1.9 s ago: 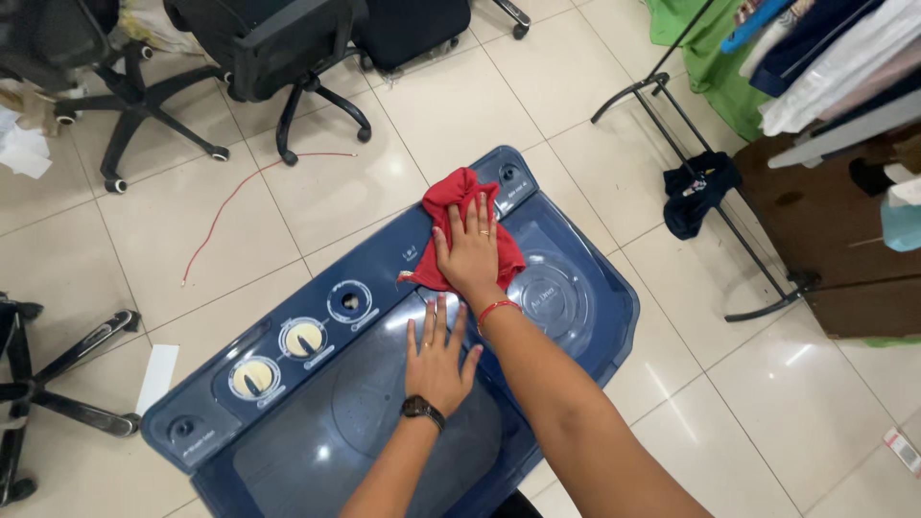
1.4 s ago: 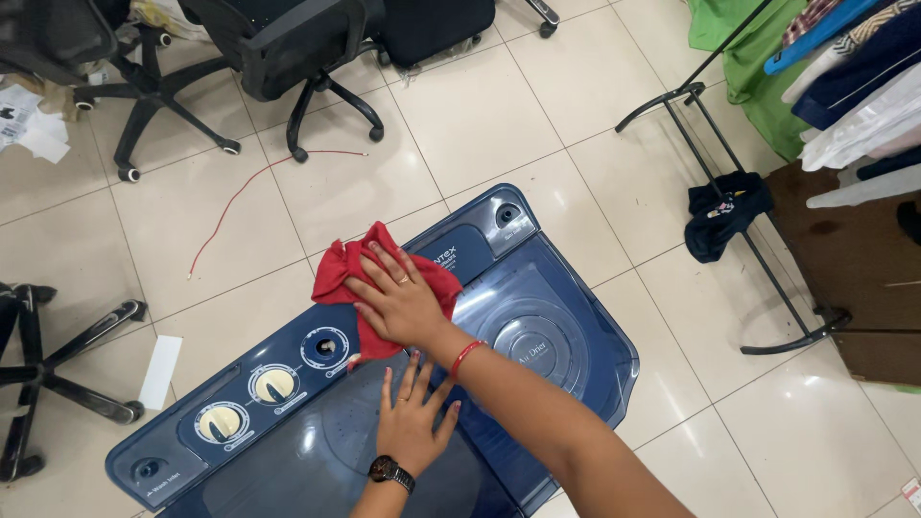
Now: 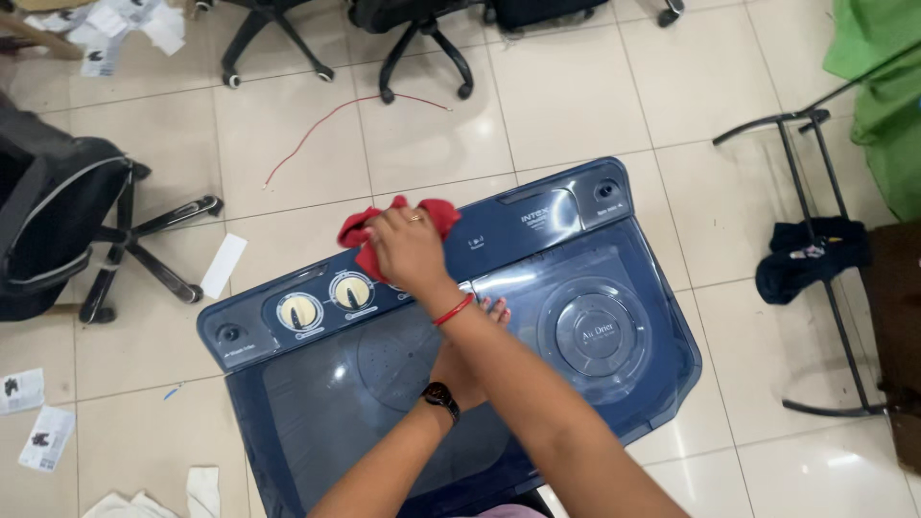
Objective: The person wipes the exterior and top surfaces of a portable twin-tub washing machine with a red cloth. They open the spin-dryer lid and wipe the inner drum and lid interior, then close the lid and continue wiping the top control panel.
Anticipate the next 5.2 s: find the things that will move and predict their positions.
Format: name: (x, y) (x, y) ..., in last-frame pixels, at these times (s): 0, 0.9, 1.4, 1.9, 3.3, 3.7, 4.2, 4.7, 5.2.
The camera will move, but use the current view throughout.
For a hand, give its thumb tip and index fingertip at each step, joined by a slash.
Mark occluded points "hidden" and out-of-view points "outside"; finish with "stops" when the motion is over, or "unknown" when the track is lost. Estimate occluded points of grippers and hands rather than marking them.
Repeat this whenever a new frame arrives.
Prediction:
red cloth: (396, 233) (392, 243) (476, 207) (561, 177) (588, 221) (666, 307) (572, 404) (651, 274) (619, 235)
left hand: (506, 363)/(507, 312) (504, 366)/(500, 314) (499, 365)/(491, 315) (500, 360)/(490, 309) (513, 363)/(491, 301) (512, 360)/(497, 302) (530, 360)/(536, 318) (537, 383)/(538, 331) (537, 393)/(535, 339)
right hand: (376, 228)/(375, 222) (341, 234)/(361, 246) (438, 193)/(454, 207) (548, 184)/(554, 159) (558, 232)/(590, 208) (665, 298)/(685, 285) (552, 425)/(584, 399) (640, 258)/(668, 244) (591, 253)/(612, 224)

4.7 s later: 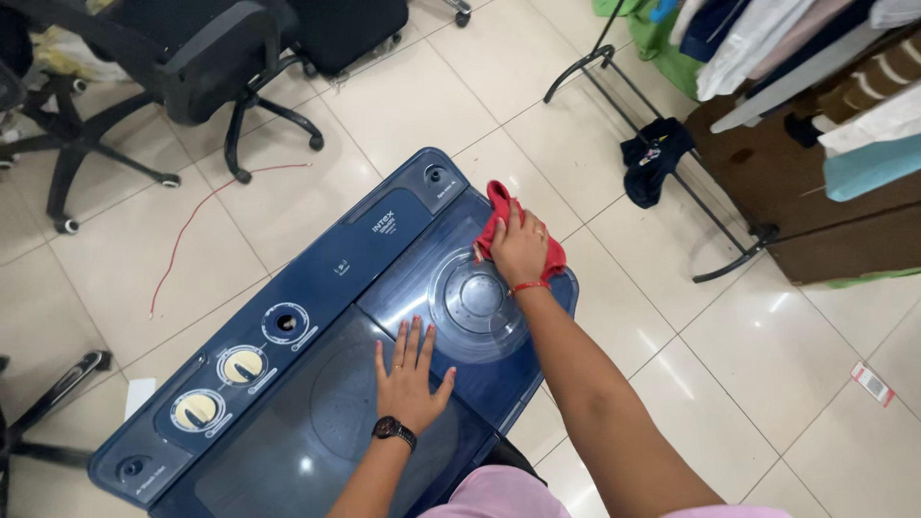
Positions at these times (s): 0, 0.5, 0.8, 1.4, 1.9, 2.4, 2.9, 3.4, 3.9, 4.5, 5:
red cloth: (512, 233) (467, 212) (561, 272) (583, 373) (429, 213) (468, 170) (384, 294) (465, 235) (457, 237) (450, 239) (443, 188)
translucent blue spin-dryer lid: (476, 296) (476, 296) (476, 296) (486, 311) (428, 189) (417, 199) (414, 205) (405, 216) (399, 222) (408, 221) (410, 207)
left hand: (452, 370)/(431, 325) (456, 378)/(432, 332) (519, 386)/(485, 328) (546, 432)/(526, 339) (408, 211)/(367, 194) (401, 206)/(358, 196) (397, 209)/(358, 195) (403, 210)/(365, 196) (391, 219)/(354, 200) stops
right hand: (496, 224)/(514, 202) (454, 238)/(458, 206) (564, 281)/(572, 268) (598, 341)/(580, 325) (371, 253)/(381, 213) (431, 186)/(432, 176) (382, 313)/(381, 306) (473, 237)/(475, 227) (465, 253)/(461, 236) (452, 250)/(457, 242) (427, 202)/(434, 183)

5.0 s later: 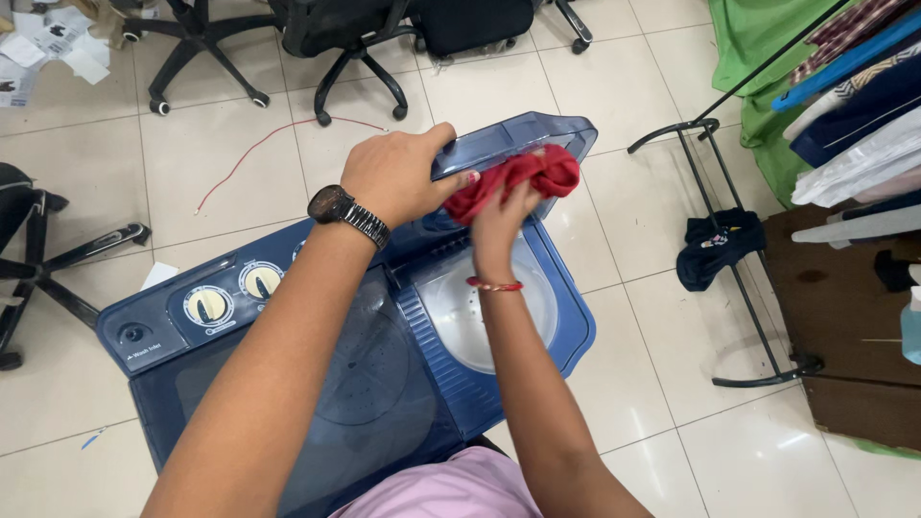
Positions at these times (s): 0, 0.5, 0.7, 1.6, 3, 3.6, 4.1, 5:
red cloth: (515, 178) (469, 206) (489, 216) (461, 215) (436, 209) (385, 272) (406, 303) (477, 188)
translucent blue spin-dryer lid: (492, 176) (495, 174) (494, 174) (485, 175) (477, 180) (477, 181) (464, 181) (471, 184)
left hand: (471, 180)/(440, 153) (471, 171)/(439, 146) (469, 170)/(437, 144) (467, 174)/(435, 149) (474, 158)/(435, 147) (475, 162)/(434, 145) (469, 155)/(429, 141) (463, 163)/(425, 154)
right hand: (495, 186)/(509, 171) (442, 217)/(452, 194) (479, 213)/(489, 201) (450, 230)/(448, 213) (437, 206)/(428, 177) (385, 248)/(376, 232) (421, 274)/(418, 258) (437, 194)/(441, 181)

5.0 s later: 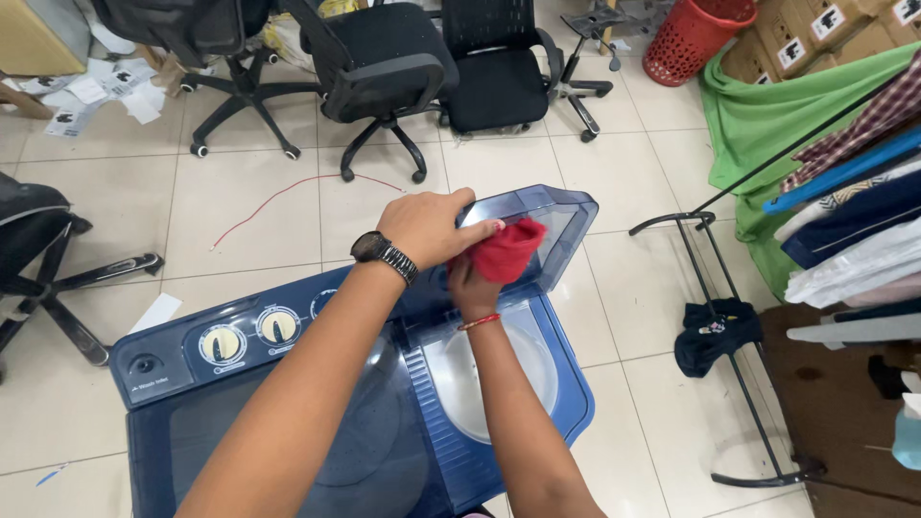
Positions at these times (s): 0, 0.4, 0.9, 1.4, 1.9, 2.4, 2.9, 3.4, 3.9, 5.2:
red cloth: (504, 249) (501, 298) (542, 253) (533, 249) (453, 298) (480, 316) (525, 299) (526, 299) (625, 390) (567, 343)
translucent blue spin-dryer lid: (504, 246) (504, 250) (505, 248) (506, 241) (508, 249) (510, 247) (512, 248) (511, 248) (395, 235) (278, 453)
left hand: (499, 228)/(465, 216) (503, 232)/(469, 213) (501, 232)/(468, 213) (506, 230)/(474, 211) (504, 227)/(470, 208) (505, 229)/(473, 208) (512, 232)/(477, 211) (513, 241)/(476, 215) (245, 304)/(262, 294) outside
right hand: (466, 251)/(470, 239) (524, 272)/(520, 267) (532, 241)/(555, 230) (545, 224)/(536, 222) (425, 319)/(416, 295) (482, 342)/(479, 336) (513, 309)/(516, 302) (509, 313)/(511, 311) (652, 371)/(644, 352) (531, 338)/(540, 308)

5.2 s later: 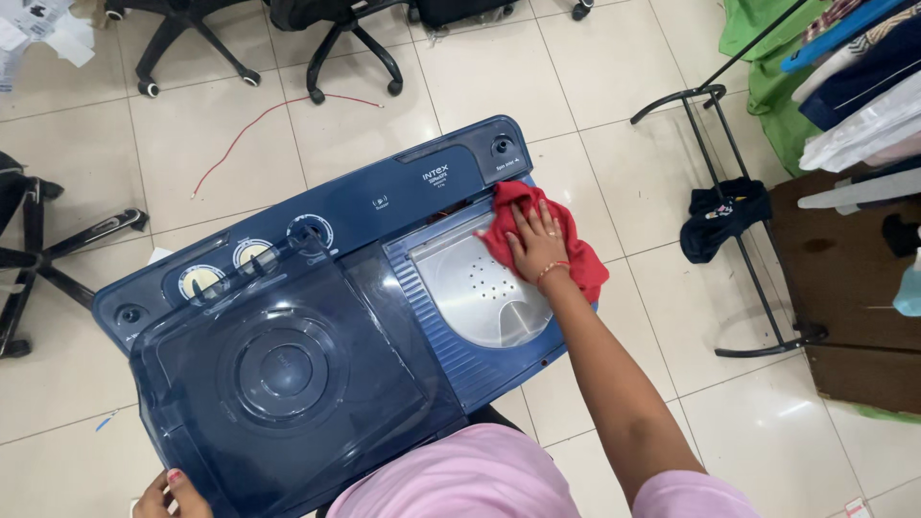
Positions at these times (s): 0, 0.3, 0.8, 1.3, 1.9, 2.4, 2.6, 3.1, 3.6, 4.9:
red cloth: (543, 239) (494, 295) (540, 231) (517, 242) (567, 326) (587, 344) (536, 232) (445, 236) (487, 167) (462, 182)
clear perforated inner lid: (485, 282) (485, 282) (485, 282) (485, 282) (485, 282) (513, 249) (497, 189) (458, 172) (453, 172) (459, 178)
left hand: (171, 466)/(165, 469) (254, 393)/(215, 377) (401, 243)/(395, 174) (386, 217)/(400, 183) (523, 330)/(516, 270) (553, 292)/(567, 268) (490, 160)/(489, 161) (412, 115)/(427, 149) (414, 112)/(430, 149) (421, 117)/(425, 157)
right hand: (506, 239)/(513, 208) (465, 310)/(455, 282) (506, 223)/(510, 199) (487, 246)/(483, 230) (575, 350)/(570, 328) (620, 337)/(608, 317) (543, 228)/(541, 208) (429, 266)/(420, 241) (466, 163)/(479, 142) (427, 165)/(452, 129)

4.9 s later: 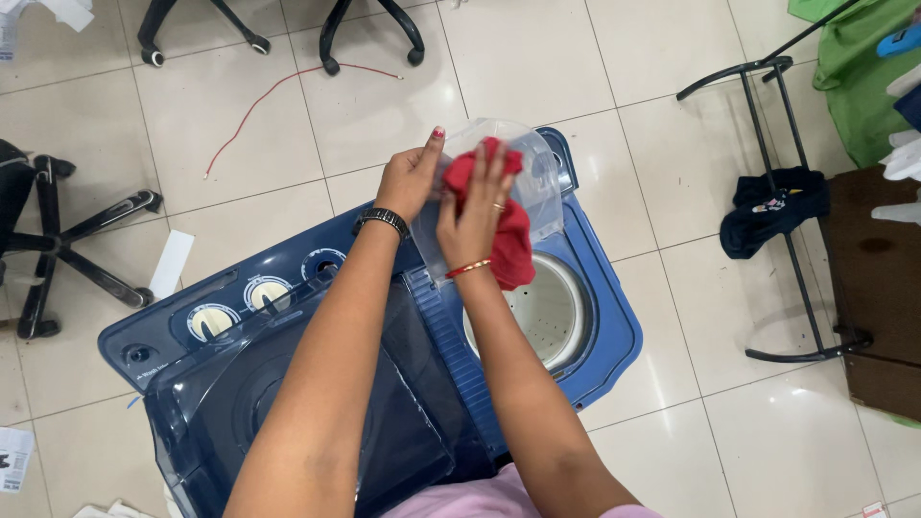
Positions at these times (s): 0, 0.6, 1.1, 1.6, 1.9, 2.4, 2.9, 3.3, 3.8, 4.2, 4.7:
red cloth: (489, 213) (467, 236) (513, 245) (482, 216) (471, 295) (505, 325) (530, 346) (531, 325) (482, 318) hidden hidden
left hand: (440, 131)/(445, 173) (438, 125)/(453, 164) (430, 124)/(452, 169) (437, 132)/(442, 177) (433, 130)/(452, 171) (517, 336)/(518, 316) (543, 405)/(502, 378) (565, 400)/(529, 376) (542, 421)/(517, 359) (505, 422)/(513, 359) (515, 432)/(519, 358)
right hand: (448, 192)/(478, 149) (467, 247)/(436, 224) (518, 232)/(545, 203) (445, 220)/(441, 180) (466, 316)/(442, 294) (474, 325)/(465, 315) (485, 348)/(478, 332) (512, 344)/(510, 328) (486, 296)/(491, 299) (474, 271)/(475, 275) (476, 265)/(477, 270)

